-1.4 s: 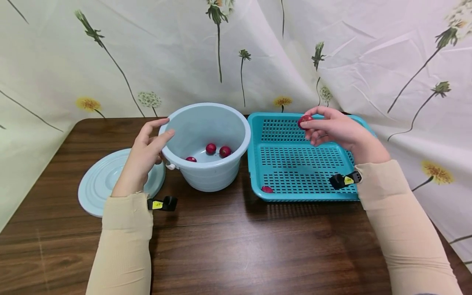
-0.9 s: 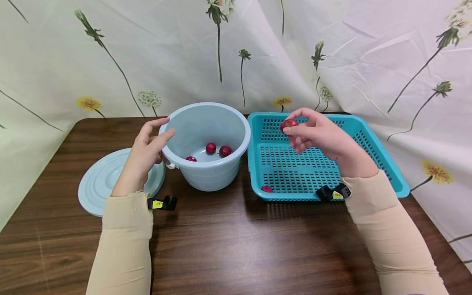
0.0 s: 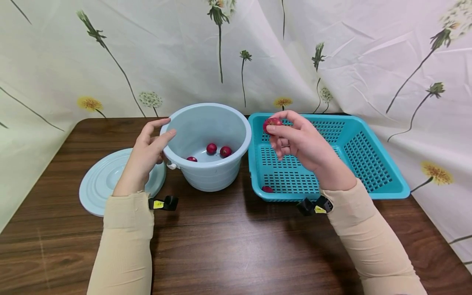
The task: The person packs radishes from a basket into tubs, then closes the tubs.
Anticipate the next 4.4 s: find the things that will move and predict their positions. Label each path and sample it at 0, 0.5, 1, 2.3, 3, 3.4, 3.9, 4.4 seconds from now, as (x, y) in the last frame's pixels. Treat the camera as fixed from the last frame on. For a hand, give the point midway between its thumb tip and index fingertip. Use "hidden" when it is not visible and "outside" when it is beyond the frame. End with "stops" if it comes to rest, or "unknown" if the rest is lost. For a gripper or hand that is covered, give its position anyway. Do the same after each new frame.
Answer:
red radish: (272, 125) (254, 123) (241, 121) (214, 154) stops
left hand: (163, 125) (163, 125) (163, 125) (152, 119) (81, 102) (53, 103) (45, 104) (43, 111)
right hand: (261, 126) (241, 122) (229, 120) (214, 132) (198, 135) (169, 148) (137, 162) (135, 171)

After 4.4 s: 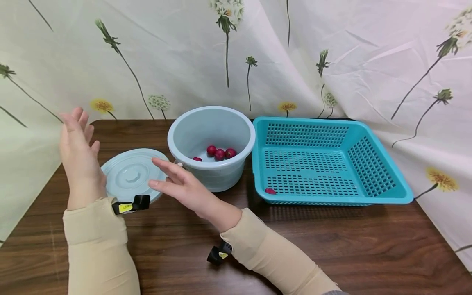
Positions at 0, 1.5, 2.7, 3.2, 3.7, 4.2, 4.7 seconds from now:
light blue round lid: (132, 175) (132, 175) (137, 179) (130, 176) (116, 156) (134, 130) (170, 127)
right hand: (144, 169) (156, 179) (161, 175) (153, 177) (137, 181) (169, 152) (213, 127)

